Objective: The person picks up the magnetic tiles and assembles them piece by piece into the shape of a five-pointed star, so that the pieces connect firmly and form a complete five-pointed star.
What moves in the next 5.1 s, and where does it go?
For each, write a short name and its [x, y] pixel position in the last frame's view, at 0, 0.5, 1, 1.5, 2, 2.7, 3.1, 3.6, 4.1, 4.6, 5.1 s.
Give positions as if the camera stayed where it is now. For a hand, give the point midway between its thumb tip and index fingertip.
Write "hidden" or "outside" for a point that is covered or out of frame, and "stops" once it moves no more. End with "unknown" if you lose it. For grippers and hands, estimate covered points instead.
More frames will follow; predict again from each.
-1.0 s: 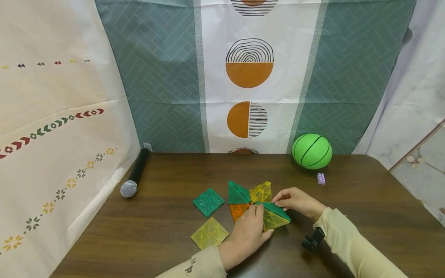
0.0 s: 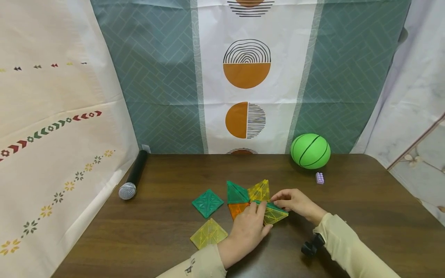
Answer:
green and yellow magnetic tile pair: [273, 213] [262, 209] stops
yellow magnetic tile pair: [209, 235] [209, 235] [209, 235] [209, 235] [203, 235] [206, 235] [214, 231] [225, 223] [234, 222] [241, 223] [245, 225]
left hand: [267, 215] [262, 215] [242, 220] [220, 232] [208, 240] [210, 240] [217, 236] [227, 231] [235, 229] [241, 229] [245, 230]
right hand: [271, 202] [276, 196] [263, 202] [239, 220] [224, 232] [222, 230] [229, 224] [239, 218] [249, 216] [255, 218] [259, 222]

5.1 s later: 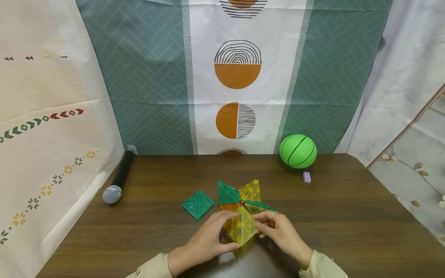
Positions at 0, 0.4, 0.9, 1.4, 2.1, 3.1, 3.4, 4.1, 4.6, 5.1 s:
left hand: [238, 230] [239, 230] [240, 227] [240, 226] [241, 228] [237, 225] [227, 213] [208, 199] [199, 200] [196, 205]
right hand: [252, 222] [252, 223] [251, 223] [251, 224] [251, 225] [250, 223] [246, 211] [229, 194] [212, 191] [203, 196]

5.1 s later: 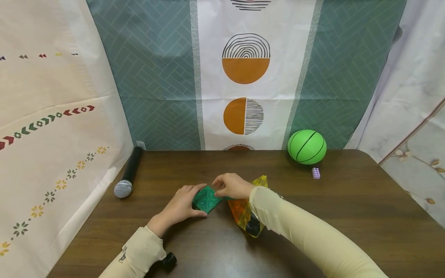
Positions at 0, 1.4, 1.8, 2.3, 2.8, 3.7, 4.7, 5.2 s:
green magnetic tile pair: [207, 199] [205, 196] [206, 190] [206, 182] [213, 184] [223, 193] [228, 204] [229, 207]
left hand: [205, 200] [205, 198] [204, 193] [204, 184] [198, 181] [210, 201] [218, 214] [220, 215]
right hand: [211, 192] [208, 193] [211, 183] [214, 173] [219, 170] [219, 177] [219, 192] [219, 194]

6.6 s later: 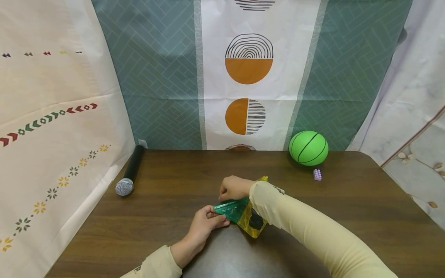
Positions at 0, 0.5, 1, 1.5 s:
left hand: [223, 216] [220, 217] [212, 208] [216, 190]
right hand: [218, 202] [218, 201] [220, 197] [228, 184]

